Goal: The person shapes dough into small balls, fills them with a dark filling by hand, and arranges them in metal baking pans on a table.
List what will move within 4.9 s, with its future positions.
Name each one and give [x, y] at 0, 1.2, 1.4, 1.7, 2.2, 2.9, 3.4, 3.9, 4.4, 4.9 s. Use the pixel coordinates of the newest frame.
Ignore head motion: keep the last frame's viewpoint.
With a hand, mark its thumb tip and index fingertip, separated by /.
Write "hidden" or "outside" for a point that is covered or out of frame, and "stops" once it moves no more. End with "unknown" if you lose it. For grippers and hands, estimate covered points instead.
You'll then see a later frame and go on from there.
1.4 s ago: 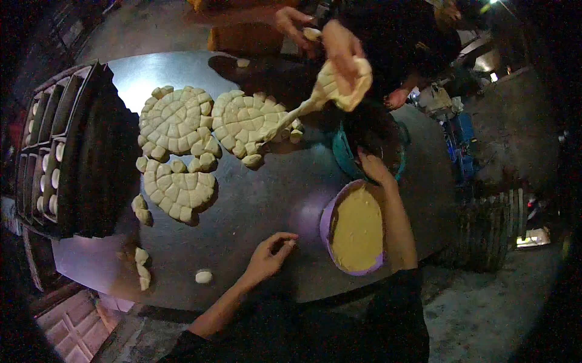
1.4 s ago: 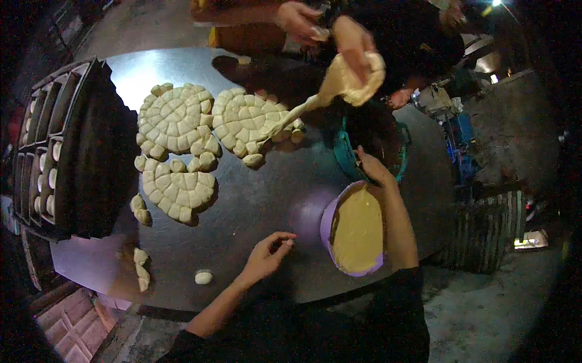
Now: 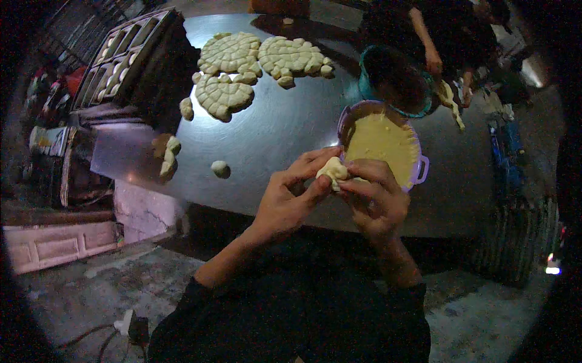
small dough ball: [333, 172] [216, 182] [206, 185] [228, 153] [223, 155] stops
small dough ball: hidden hidden hidden hidden [219, 111] [287, 178] [317, 130] [349, 80] [385, 95] [328, 100]
left hand: [334, 181]/[339, 155] [218, 176]/[234, 177] [213, 179]/[216, 175] [194, 162]/[199, 157] [187, 160]/[192, 157] [257, 187]/[262, 175] [338, 214]/[355, 170] [342, 113]/[327, 80] [315, 107]/[321, 107] [309, 103]/[332, 115]
right hand: [340, 197]/[339, 176] [215, 193]/[209, 159] [210, 192]/[218, 173] [235, 158]/[237, 150] [233, 121]/[225, 116] [287, 184]/[291, 172] [337, 184]/[344, 157] [361, 87]/[369, 75] [395, 75]/[383, 90] [344, 101]/[347, 88]

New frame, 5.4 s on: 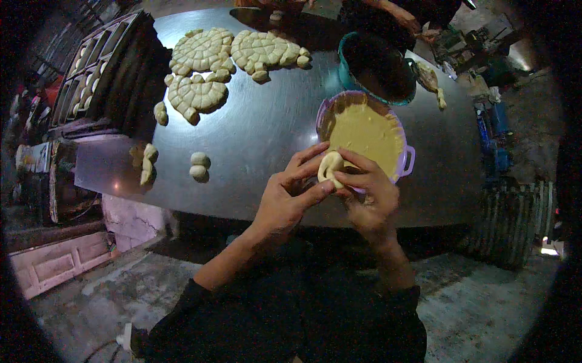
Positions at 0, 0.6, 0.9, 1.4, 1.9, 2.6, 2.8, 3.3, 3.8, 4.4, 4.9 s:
small dough ball: [331, 170] [316, 257] [266, 252] [190, 198] [212, 176] stops
small dough ball: hidden hidden hidden [187, 115] [187, 115] [186, 115] [217, 144] [304, 188] [251, 179] [330, 155] [288, 139]
left hand: [330, 185]/[334, 157] [317, 229]/[320, 214] [275, 235]/[280, 216] [201, 192]/[208, 192] [190, 177]/[188, 159] [191, 176]/[186, 157] [199, 187]/[192, 173] [293, 194]/[296, 179] [253, 202]/[265, 175] [295, 175]/[296, 181] [274, 135]/[295, 149]
right hand: [340, 190]/[337, 170] [326, 253]/[328, 250] [287, 260]/[277, 239] [195, 208]/[199, 181] [226, 179]/[227, 172] [198, 124]/[193, 118] [233, 143]/[231, 136] [303, 198]/[310, 176] [257, 189]/[278, 147] [337, 170]/[338, 158] [308, 147]/[323, 131]

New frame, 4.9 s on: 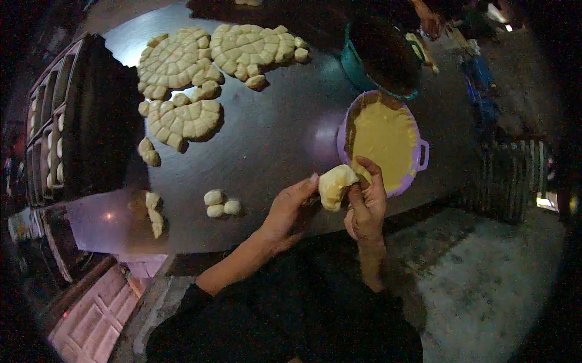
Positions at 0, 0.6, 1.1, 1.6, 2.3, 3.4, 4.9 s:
small dough ball: [336, 186] [366, 246] [368, 292] [326, 278] [238, 197] [230, 197] [230, 197]
small dough ball: hidden hidden hidden hidden [176, 143] [182, 163] [355, 166]
left hand: [311, 174]/[331, 179] [365, 250]/[363, 224] [368, 276]/[367, 264] [312, 261]/[317, 251] [225, 216]/[215, 187] [207, 248]/[201, 239] [323, 197]/[324, 177]
right hand: [351, 183]/[360, 159] [370, 253]/[374, 249] [379, 285]/[379, 288] [328, 290]/[321, 274] [244, 196]/[240, 185] [200, 172]/[190, 168] [357, 172]/[359, 157]

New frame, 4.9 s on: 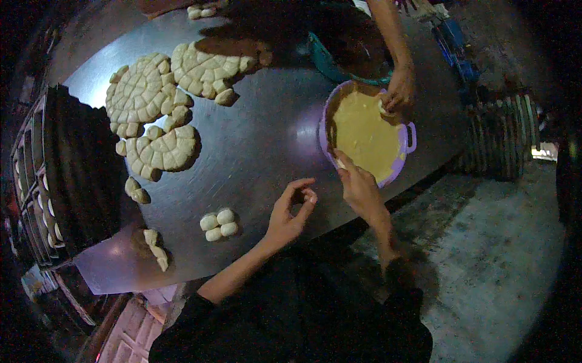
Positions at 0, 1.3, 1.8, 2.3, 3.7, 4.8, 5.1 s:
small dough ball: [340, 163] [334, 256] [355, 280] [277, 269] [244, 225] stops
small dough ball: hidden hidden hidden hidden [202, 244] [350, 180] [350, 172]
left hand: [314, 201]/[311, 181] [325, 249]/[327, 237] [350, 284]/[350, 270] [268, 272]/[266, 261] [204, 283]/[192, 272] [332, 222]/[311, 192] [300, 204]/[300, 190]
right hand: [344, 168]/[343, 152] [350, 265]/[344, 270] [363, 286]/[360, 281] [279, 284]/[269, 265] [208, 244]/[200, 237] [354, 190]/[358, 163] [355, 171]/[354, 153]

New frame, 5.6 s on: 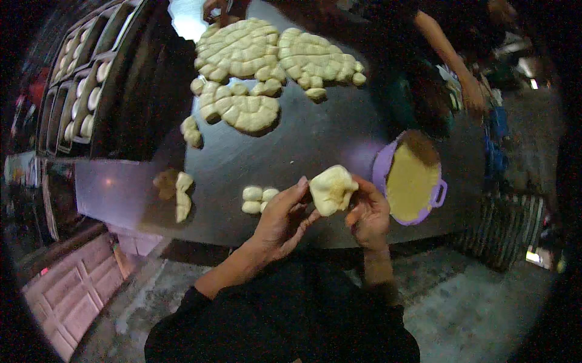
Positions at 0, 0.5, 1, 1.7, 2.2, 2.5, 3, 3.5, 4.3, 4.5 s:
small dough ball: [251, 207] [251, 207] [251, 207] [251, 207] [251, 207] [241, 214] [224, 227] [38, 146] [70, 108] [62, 101]
small dough ball: [252, 193] [252, 193] [252, 193] [252, 193] [252, 193] [243, 201] [228, 214] [46, 128] hidden hidden
small dough ball: [266, 207] [266, 207] [266, 207] [266, 207] [266, 207] [256, 218] [237, 240] [53, 153] [68, 123] [54, 132]
small dough ball: [270, 195] [270, 195] [270, 195] [270, 195] [270, 195] [262, 206] [245, 226] [55, 140] [75, 122] [60, 132]
small dough ball: [284, 211] [284, 211] [284, 211] [284, 211] [284, 211] [274, 223] [253, 247] [51, 178] hidden hidden
small dough ball: [332, 190] [325, 233] [369, 283] [296, 246] [293, 198] [284, 209] [264, 235] [48, 170] hidden hidden
left hand: [300, 179]/[318, 184] [326, 243]/[328, 221] [377, 284]/[380, 271] [301, 241]/[302, 239] [254, 212]/[256, 184] [261, 207]/[269, 186] [209, 198]/[212, 183] [118, 215]/[132, 202] [55, 147]/[59, 135] [54, 151]/[57, 139]
right hand: [358, 204]/[352, 178] [337, 255]/[334, 247] [378, 286]/[383, 282] [299, 252]/[306, 231] [297, 196]/[297, 185] [271, 214]/[263, 198] [243, 197]/[220, 217] [48, 150]/[47, 140] [75, 102]/[72, 97] [68, 101]/[64, 90]

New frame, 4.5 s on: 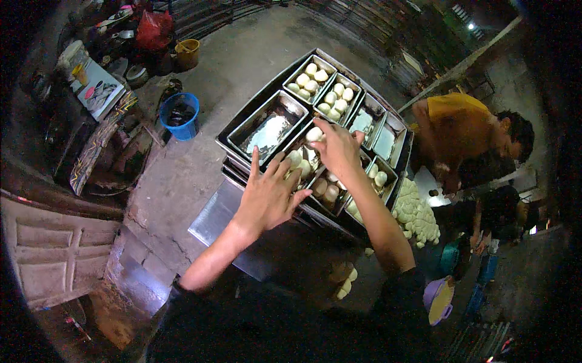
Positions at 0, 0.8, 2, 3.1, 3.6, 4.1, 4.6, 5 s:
small dough piece: hidden hidden [425, 331] [450, 264] [444, 294] [446, 325] [437, 340] [430, 333]
left hand: [310, 192]/[299, 172] [321, 280]/[338, 267] [423, 336]/[424, 324] [421, 285]/[422, 280] [439, 291]/[435, 292] [444, 333]/[447, 322] [439, 333]/[436, 331] [434, 335]/[434, 329]
right hand: [316, 142]/[319, 125] [415, 235]/[417, 230] [423, 331]/[429, 326] [460, 254]/[446, 256] [452, 296]/[455, 286] [443, 331]/[448, 327] [437, 346]/[443, 343] [430, 337]/[441, 329]

